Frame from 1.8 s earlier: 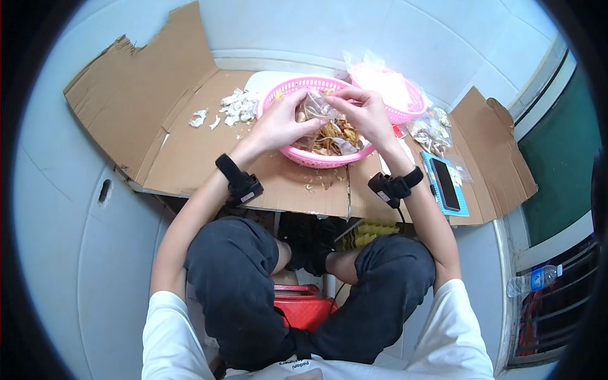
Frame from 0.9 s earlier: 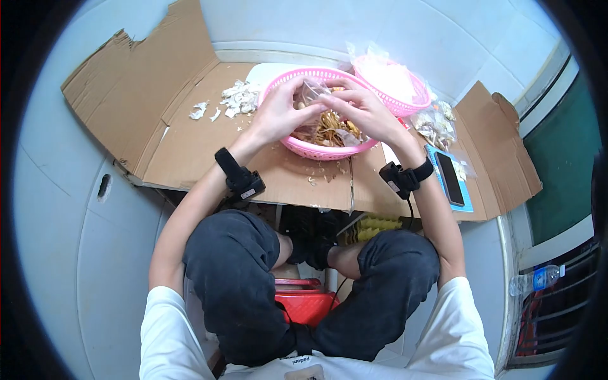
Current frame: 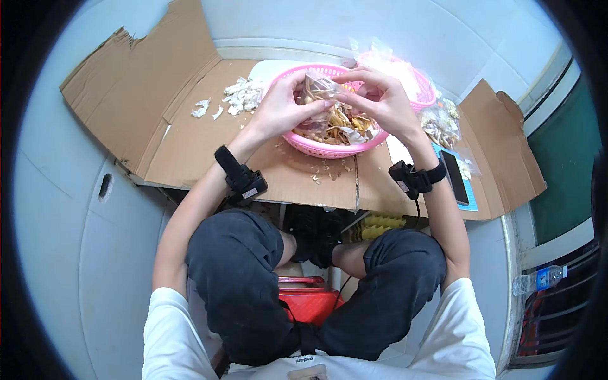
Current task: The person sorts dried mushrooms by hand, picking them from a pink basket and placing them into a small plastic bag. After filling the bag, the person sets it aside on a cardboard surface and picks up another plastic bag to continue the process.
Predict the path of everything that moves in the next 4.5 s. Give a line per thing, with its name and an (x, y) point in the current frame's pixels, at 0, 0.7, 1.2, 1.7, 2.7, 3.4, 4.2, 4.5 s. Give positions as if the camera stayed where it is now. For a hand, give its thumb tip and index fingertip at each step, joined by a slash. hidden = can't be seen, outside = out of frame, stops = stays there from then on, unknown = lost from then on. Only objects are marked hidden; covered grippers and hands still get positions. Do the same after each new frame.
white dried mushroom slice: hidden hidden hidden hidden hidden (342, 96) (348, 87) (365, 77)
left hand: (329, 104)/(329, 81) (331, 104)/(330, 83) (327, 92)/(332, 89) (325, 91)/(329, 87) (311, 72)/(314, 73) (313, 74)/(315, 77) stops
right hand: (341, 98)/(337, 86) (338, 95)/(336, 56) (341, 93)/(337, 86) (346, 88)/(341, 59) (348, 92)/(346, 86) (350, 93)/(349, 86) (353, 92)/(352, 77) (362, 87)/(361, 72)

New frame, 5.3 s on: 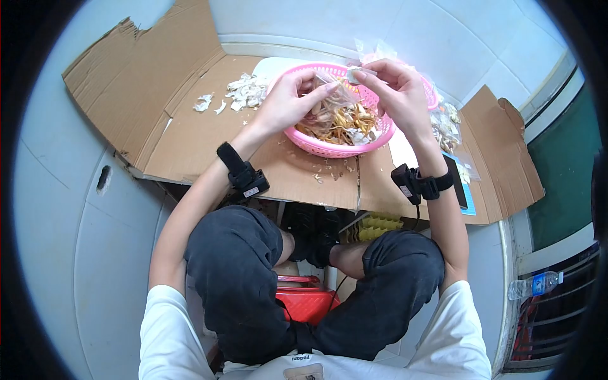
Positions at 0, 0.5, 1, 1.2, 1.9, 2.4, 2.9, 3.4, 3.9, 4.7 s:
white dried mushroom slice: (354, 76) (353, 74) (352, 87) (350, 86) (344, 94) (338, 100) (338, 105) hidden hidden hidden
left hand: (333, 86)/(331, 89) (334, 92)/(335, 90) (337, 99)/(340, 90) (341, 110)/(342, 91) (336, 120)/(336, 99) (336, 120)/(338, 102) (337, 122)/(339, 103) (333, 118)/(337, 100) (335, 118)/(338, 102) (335, 102)/(336, 99)
right hand: (359, 74)/(359, 74) (357, 69)/(357, 72) (358, 90)/(359, 83) (359, 93)/(361, 86) (354, 94)/(358, 89) (348, 104)/(350, 99) (351, 111)/(350, 107) (350, 104)/(347, 98) (359, 82)/(359, 79) (344, 104)/(339, 98)

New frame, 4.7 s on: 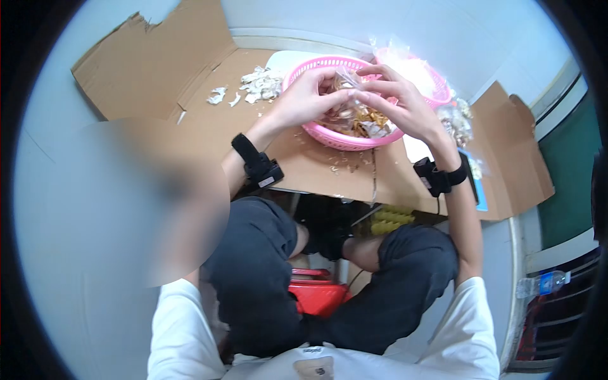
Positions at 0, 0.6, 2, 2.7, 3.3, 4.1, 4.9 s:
small clear plastic bag: (340, 98) (329, 105) (324, 99) (476, 128) (462, 107) stops
small clear plastic bag: hidden hidden hidden hidden hidden (406, 72) (366, 72)
left hand: (352, 95)/(353, 91) (350, 75)/(353, 77) (341, 72)/(344, 71) (318, 48)/(332, 55) (326, 52)/(335, 59) (330, 57)/(336, 63) (343, 53)/(329, 38)
right hand: (362, 97)/(356, 90) (371, 89)/(366, 78) (366, 79)/(363, 81) (476, 122)/(479, 134) (461, 82)/(463, 88) (406, 72)/(412, 83) (397, 69)/(382, 61)

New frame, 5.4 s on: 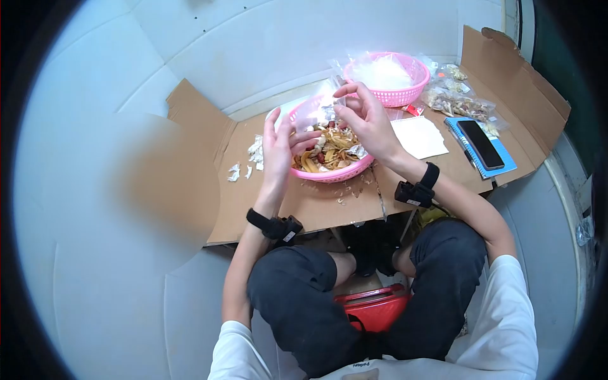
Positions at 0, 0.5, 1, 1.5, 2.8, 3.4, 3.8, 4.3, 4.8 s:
small clear plastic bag: (319, 110) (316, 111) (331, 119) (302, 125) (314, 134) (295, 125) (299, 126) (309, 130) (309, 132)
yellow-orange dried mushroom: hidden hidden hidden hidden hidden (337, 138) (335, 123) (323, 108) hidden
left hand: (290, 117)/(279, 111) (292, 120)/(285, 108) (333, 138)/(299, 93) (323, 133)/(302, 101) (328, 143)/(310, 101) (315, 129)/(280, 97) (313, 131)/(290, 99) (328, 140)/(301, 100) (327, 142)/(305, 102)
right hand: (336, 106)/(338, 97) (342, 103)/(336, 92) (327, 121)/(339, 131) (342, 112)/(331, 97) (327, 142)/(315, 130) (338, 143)/(345, 136) (336, 130)/(343, 125) (327, 105)/(329, 96) (319, 138)/(316, 137)

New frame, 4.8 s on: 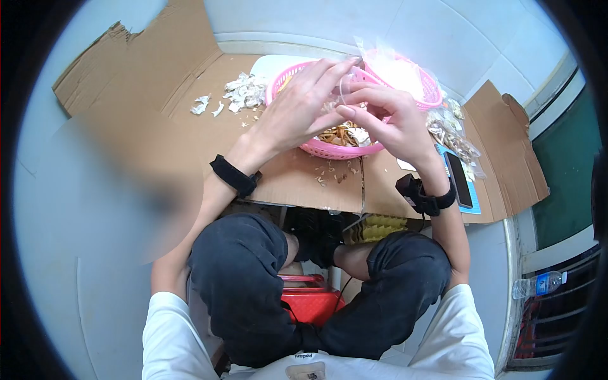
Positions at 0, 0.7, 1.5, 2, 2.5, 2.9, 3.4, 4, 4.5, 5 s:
small clear plastic bag: (340, 93) (323, 73) (324, 76) (327, 77) (328, 81) (334, 93) (335, 96) (334, 86) (336, 95) (338, 91)
thin brown dried mushroom stem: hidden hidden hidden hidden (363, 79) (380, 68) (363, 96) (353, 88) (351, 89) (348, 94)
left hand: (352, 114)/(354, 60) (342, 90)/(314, 45) (342, 93)/(319, 49) (338, 90)/(321, 50) (341, 97)/(326, 54) (348, 113)/(343, 66) (343, 111)/(340, 67) (340, 102)/(335, 62) (343, 110)/(346, 66) (345, 110)/(348, 65)
right hand: (352, 105)/(344, 102) (341, 118)/(347, 110) (351, 107)/(353, 108) (338, 125)/(341, 116) (365, 86)/(365, 87) (387, 64)/(384, 63) (364, 85)/(367, 86) (366, 84)/(364, 73) (360, 93)/(361, 89) (361, 84)/(358, 80)

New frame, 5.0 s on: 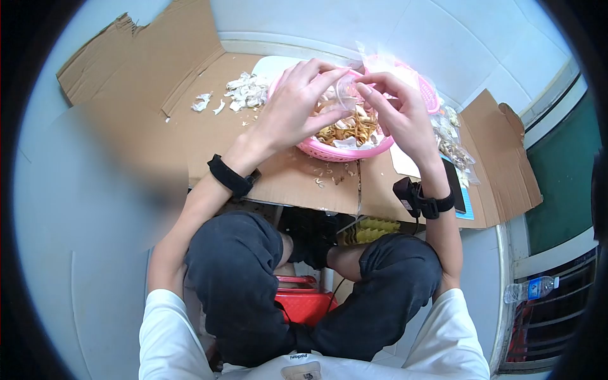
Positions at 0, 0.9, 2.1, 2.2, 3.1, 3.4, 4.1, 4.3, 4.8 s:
small clear plastic bag: (340, 95) (332, 87) (334, 92) (336, 93) (341, 105) (348, 111) (318, 69) (322, 72) (328, 81)
thin brown dried mushroom stem: (350, 98) (345, 86) (350, 90) (351, 92) hidden hidden hidden hidden hidden
thin brown dried mushroom stem: hidden (366, 115) (374, 78) (368, 78) hidden hidden hidden hidden hidden
dried red date: hidden hidden hidden hidden hidden hidden hidden (344, 105) (357, 100)
left hand: (346, 113)/(351, 70) (344, 103)/(339, 61) (344, 108)/(341, 67) (343, 110)/(343, 69) (344, 121)/(360, 81) (346, 130)/(368, 87) (330, 83)/(316, 46) (335, 86)/(321, 49) (341, 93)/(330, 57)
right hand: (363, 89)/(361, 85) (372, 118)/(374, 112) (391, 84)/(393, 85) (386, 85)/(388, 83) (365, 92)/(364, 128) (341, 111)/(348, 135) (352, 102)/(351, 89) (347, 118)/(340, 103) (358, 103)/(358, 96)

